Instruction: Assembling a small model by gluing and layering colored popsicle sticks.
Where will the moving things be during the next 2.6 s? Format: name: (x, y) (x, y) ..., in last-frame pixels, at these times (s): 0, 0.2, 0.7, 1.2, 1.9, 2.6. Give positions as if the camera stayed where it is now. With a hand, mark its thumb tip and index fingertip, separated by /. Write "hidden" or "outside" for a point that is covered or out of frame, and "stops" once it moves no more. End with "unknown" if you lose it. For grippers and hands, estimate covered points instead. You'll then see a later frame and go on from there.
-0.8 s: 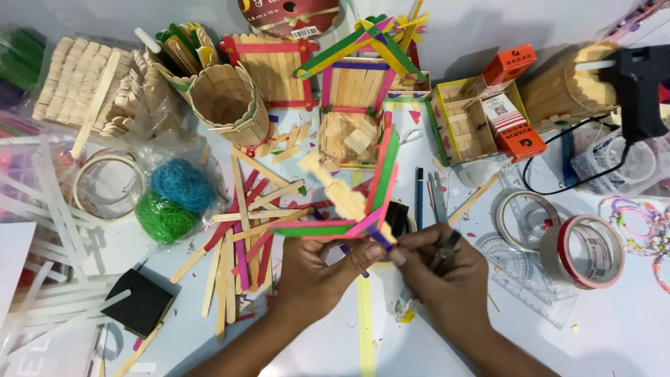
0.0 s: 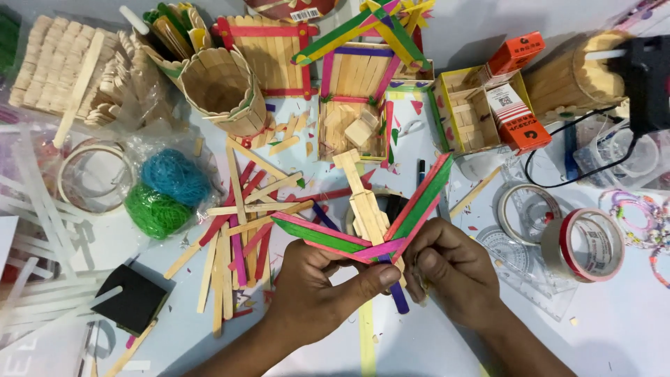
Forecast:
left hand: (396, 271)/(396, 262) (398, 279)/(401, 261) (401, 293)/(404, 271) (401, 293)/(403, 271) (399, 288)/(403, 267) (396, 288)/(398, 269)
right hand: (424, 257)/(411, 260) (422, 266)/(408, 266) (421, 274)/(404, 263) (420, 277)/(406, 270) (415, 282)/(411, 280) (418, 277)/(408, 272)

